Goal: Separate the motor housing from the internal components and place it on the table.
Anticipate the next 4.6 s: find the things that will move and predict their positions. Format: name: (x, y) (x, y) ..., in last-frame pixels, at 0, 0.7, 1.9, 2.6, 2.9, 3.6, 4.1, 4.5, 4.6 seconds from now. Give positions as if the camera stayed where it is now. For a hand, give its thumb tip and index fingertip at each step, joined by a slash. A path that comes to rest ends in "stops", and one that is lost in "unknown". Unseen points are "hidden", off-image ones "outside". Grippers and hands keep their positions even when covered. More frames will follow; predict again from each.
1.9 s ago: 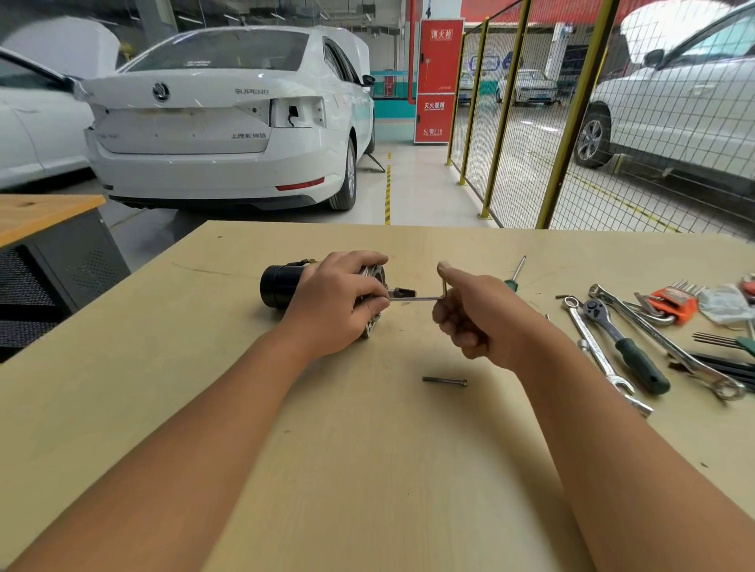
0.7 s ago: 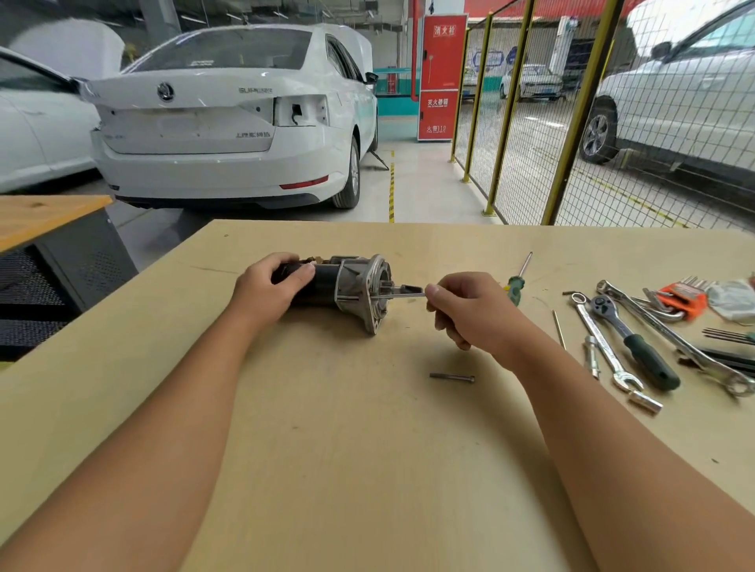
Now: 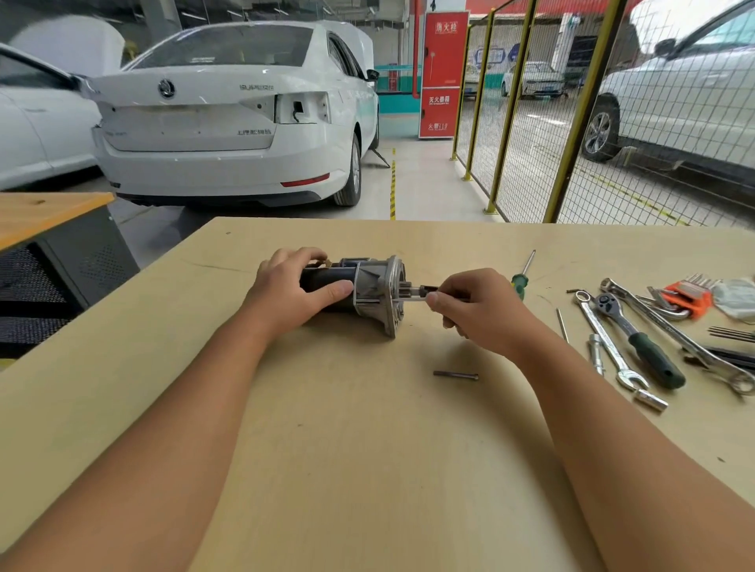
left hand: (348, 284)/(330, 259) (373, 315)/(363, 253) (375, 305)/(366, 251) (373, 301)/(365, 251) (373, 301)/(365, 253) (375, 300)/(366, 251) (368, 291)/(363, 252) stops
right hand: (430, 294)/(436, 311) (422, 297)/(430, 305) (418, 297)/(424, 302) (428, 295)/(430, 302) (423, 298)/(430, 296) (426, 283)/(432, 293) (431, 291)/(438, 309) stops

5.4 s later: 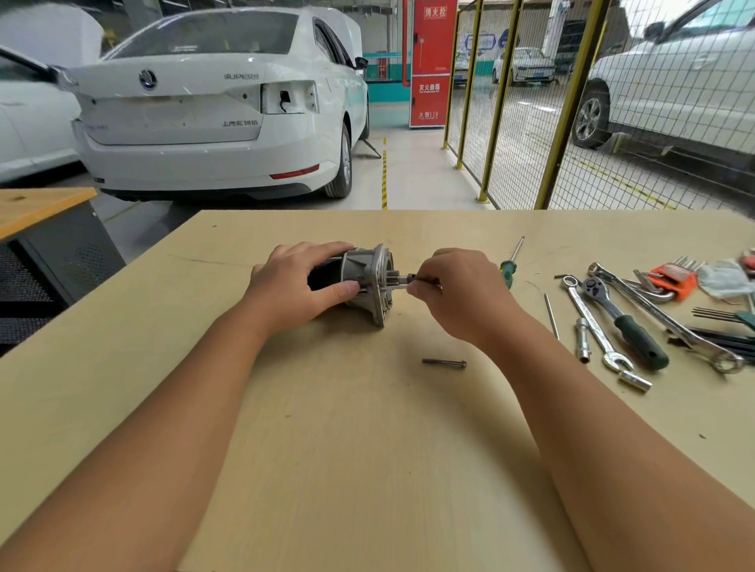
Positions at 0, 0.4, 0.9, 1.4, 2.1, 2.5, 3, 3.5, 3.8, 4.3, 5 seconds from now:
left hand: (356, 280)/(350, 242) (355, 280)/(350, 241) (355, 280)/(350, 241) (355, 279)/(351, 241) (356, 280)/(351, 242) (357, 280)/(351, 242) (354, 280)/(352, 240) (343, 267)/(350, 241) (344, 266)/(350, 240) (349, 270)/(351, 242) (355, 280)/(352, 243)
right hand: (409, 278)/(414, 288) (406, 288)/(411, 287) (415, 284)/(421, 285) (412, 283)/(418, 294) (409, 284)/(417, 295) (409, 290)/(416, 286) (407, 284)/(414, 289) (409, 281)/(425, 300) (422, 278)/(422, 287) stops

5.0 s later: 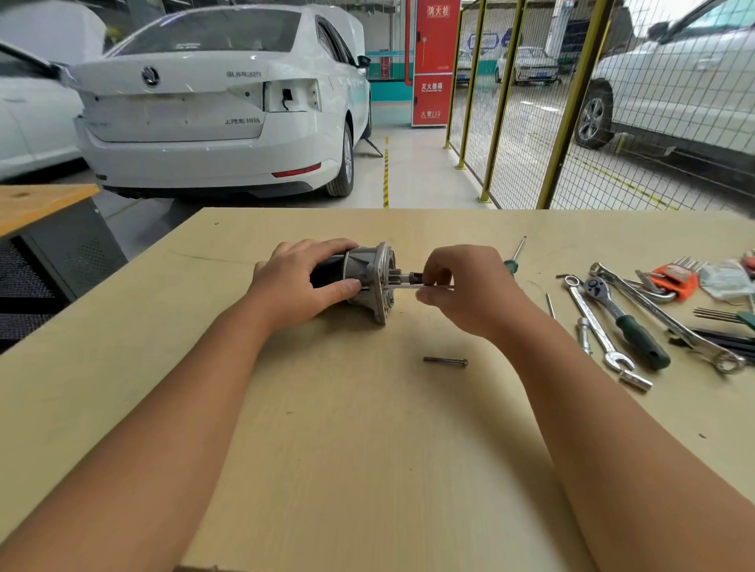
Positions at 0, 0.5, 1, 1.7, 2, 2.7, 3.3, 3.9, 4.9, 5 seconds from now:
left hand: (357, 278)/(354, 241) (357, 278)/(354, 242) (357, 278)/(354, 241) (357, 278)/(354, 240) (358, 278)/(353, 239) (357, 277)/(355, 241) (343, 262)/(353, 241) (371, 308)/(362, 244) (364, 283)/(359, 241) (364, 284)/(358, 241)
right hand: (416, 288)/(423, 285) (419, 286)/(428, 292) (420, 279)/(430, 296) (419, 276)/(426, 289) (414, 286)/(420, 285) (415, 276)/(419, 283) (420, 286)/(417, 287) (420, 290)/(424, 293) (410, 302)/(419, 303) (411, 289)/(422, 304)

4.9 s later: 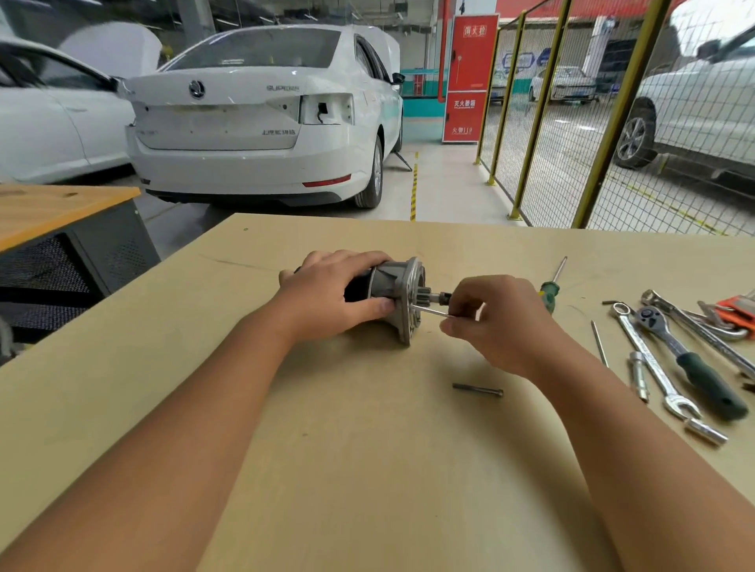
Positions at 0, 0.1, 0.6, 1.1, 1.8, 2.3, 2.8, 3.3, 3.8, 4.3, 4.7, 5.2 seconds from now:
right hand: (441, 322)/(452, 324) (443, 308)/(454, 325) (442, 300)/(451, 309) (447, 314)/(448, 307) (447, 307)/(452, 312) (456, 302)/(460, 309) (453, 304)/(455, 312) (453, 306)/(455, 314) (456, 305)/(458, 314) (457, 298)/(457, 309) (449, 312)/(453, 312) (444, 313)/(453, 312)

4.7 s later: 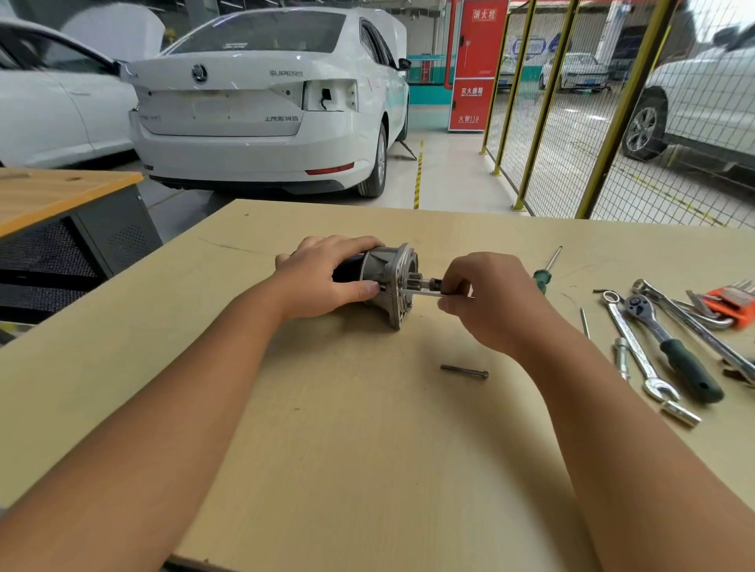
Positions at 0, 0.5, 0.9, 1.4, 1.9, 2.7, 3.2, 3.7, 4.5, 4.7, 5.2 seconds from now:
silver L-shaped hex key: (436, 294) (436, 296) (433, 290) (438, 292) (437, 293) (438, 290) (435, 289) (426, 291) (433, 293) (434, 298) (420, 293)
right hand: (439, 296)/(443, 296) (435, 297)/(442, 296) (439, 283)/(447, 297) (431, 294)/(441, 296) (435, 293)/(441, 291) (429, 293)/(440, 294) (429, 291)/(436, 293) (430, 288)/(443, 305) (442, 286)/(446, 299) (437, 297)/(442, 300) (429, 292)/(447, 313)

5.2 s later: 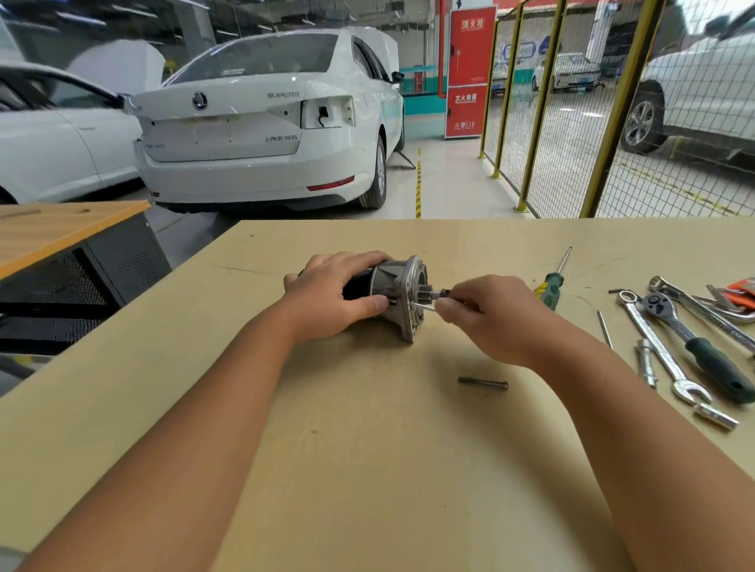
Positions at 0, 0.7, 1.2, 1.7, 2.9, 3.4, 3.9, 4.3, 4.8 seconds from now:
right hand: (440, 304)/(460, 325) (441, 304)/(456, 324) (435, 317)/(449, 318) (438, 309)/(442, 310) (450, 306)/(456, 325) (440, 309)/(453, 317) (440, 316)/(444, 314) (434, 312)/(446, 313) (431, 305)/(448, 324)

